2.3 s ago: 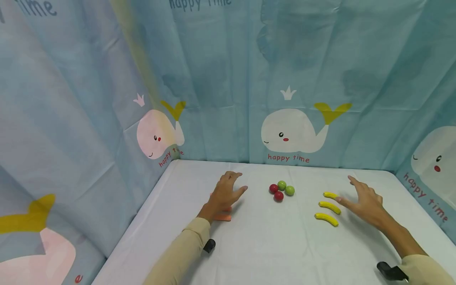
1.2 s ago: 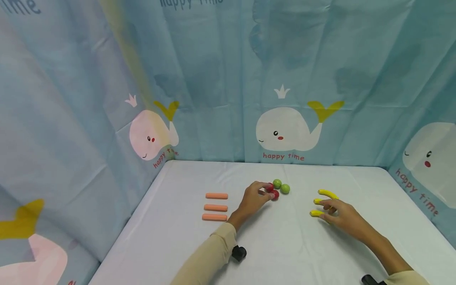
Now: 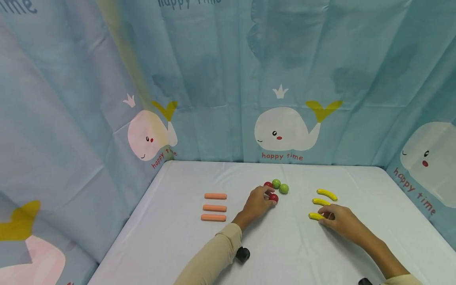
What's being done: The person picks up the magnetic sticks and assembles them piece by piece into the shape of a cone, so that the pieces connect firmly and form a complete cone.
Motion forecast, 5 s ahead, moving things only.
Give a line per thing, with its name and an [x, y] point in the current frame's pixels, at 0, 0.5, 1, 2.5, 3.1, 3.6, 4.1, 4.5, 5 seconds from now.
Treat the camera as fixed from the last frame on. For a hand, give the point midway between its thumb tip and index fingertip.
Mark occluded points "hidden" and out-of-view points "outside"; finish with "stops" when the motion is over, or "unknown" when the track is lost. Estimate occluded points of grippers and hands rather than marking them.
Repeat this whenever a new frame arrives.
red magnetic ball: [274, 198] [271, 198] [270, 200] [276, 215] [279, 216] stops
curved yellow magnetic stick: [318, 216] [318, 217] [312, 212] [300, 218] [300, 220] [296, 223] [294, 225] [294, 228] [294, 232]
left hand: [271, 199] [269, 198] [268, 200] [275, 215] [277, 216] [277, 220] stops
right hand: [316, 221] [317, 219] [311, 216] [296, 222] [296, 224] [292, 226] [290, 227] [289, 229] [281, 221]

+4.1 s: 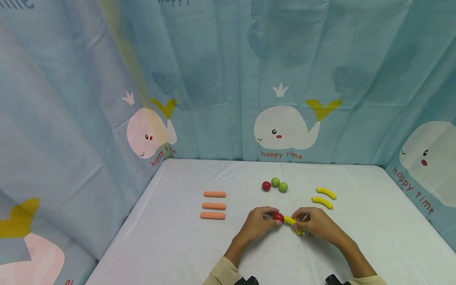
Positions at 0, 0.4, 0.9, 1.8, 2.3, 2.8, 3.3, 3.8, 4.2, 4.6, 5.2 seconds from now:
curved yellow magnetic stick: [293, 223] [293, 226] [293, 230] [282, 232] [273, 227] [272, 227] [271, 225] [270, 224] stops
left hand: [277, 220] [276, 220] [275, 218] [277, 231] [265, 222] [266, 215] [280, 221] [280, 225] [278, 224] [276, 222] [273, 227]
right hand: [289, 226] [288, 227] [280, 219] [279, 220] [281, 224] [280, 226] [287, 216] [311, 202] [316, 202] [317, 205] [315, 208]

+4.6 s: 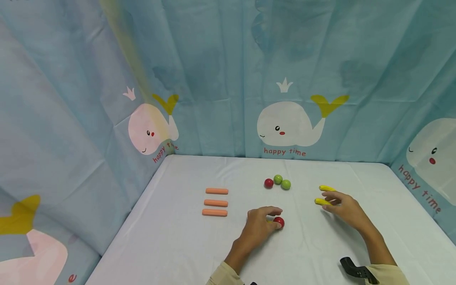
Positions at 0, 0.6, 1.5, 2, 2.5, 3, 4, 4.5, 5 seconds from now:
red magnetic ball: [279, 222] [279, 223] [280, 223] [281, 224] [281, 224] [282, 225] [282, 225] [288, 226] [293, 226]
curved yellow magnetic stick: [271, 222] [269, 223] [269, 223] [270, 223] [271, 224] [272, 225] [271, 228] [277, 235] [288, 240]
curved yellow magnetic stick: [323, 203] [322, 207] [312, 209] [299, 213] [292, 215] [292, 216] [292, 215] [289, 212] [286, 211]
left hand: [279, 220] [276, 225] [278, 226] [278, 225] [279, 226] [279, 227] [266, 221] [266, 234] [279, 245]
right hand: [320, 203] [318, 206] [308, 207] [294, 210] [287, 213] stops

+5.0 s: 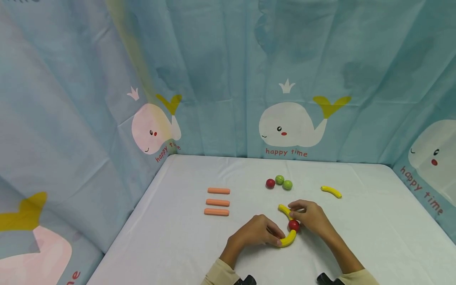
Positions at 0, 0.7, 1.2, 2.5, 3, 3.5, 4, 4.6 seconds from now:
left hand: [280, 245] [289, 249] [289, 249] [265, 183] [267, 182] [268, 183] [265, 185] [266, 190]

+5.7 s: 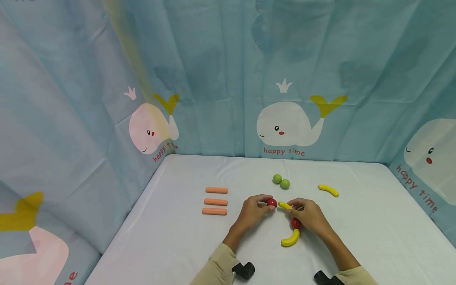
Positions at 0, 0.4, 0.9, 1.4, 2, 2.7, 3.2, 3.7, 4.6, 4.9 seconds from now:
red magnetic ball: [296, 223] [296, 223] [295, 224] [296, 224] [296, 223] [294, 227] [287, 230] [284, 234] [274, 232] [271, 231]
red magnetic ball: [271, 203] [273, 204] [274, 204] [273, 206] [272, 207] [278, 203] [289, 203] [294, 209] [297, 219] [297, 222]
curved yellow magnetic stick: [292, 240] [292, 240] [292, 240] [293, 240] [294, 239] [284, 240] [273, 231] [269, 231] [265, 222] [264, 219]
curved yellow magnetic stick: [287, 207] [287, 208] [287, 207] [286, 208] [290, 214] [292, 216] [295, 220] [296, 226] [291, 234] [287, 236]
left hand: [270, 204] [271, 204] [271, 205] [271, 212] [285, 241] [274, 238] [264, 226] [261, 223] [261, 217] [261, 214]
right hand: [285, 211] [284, 211] [285, 212] [284, 211] [269, 204] [271, 205] [282, 206] [286, 212] [292, 222] [291, 224]

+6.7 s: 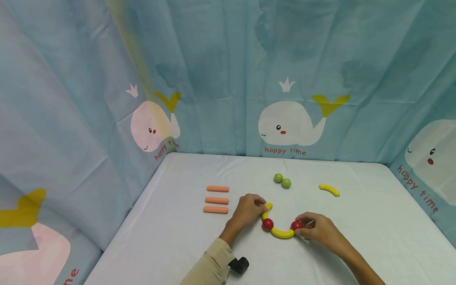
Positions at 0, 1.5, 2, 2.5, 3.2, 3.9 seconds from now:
red magnetic ball: [267, 225] hidden hidden [264, 217] stops
curved yellow magnetic stick: [330, 188] [330, 188] [328, 189] [328, 189] [324, 196] [320, 204]
left hand: [263, 209] [290, 230] [290, 234] [289, 236] stops
right hand: [292, 229] [317, 196] [326, 189] [327, 192] [324, 200] [319, 208]

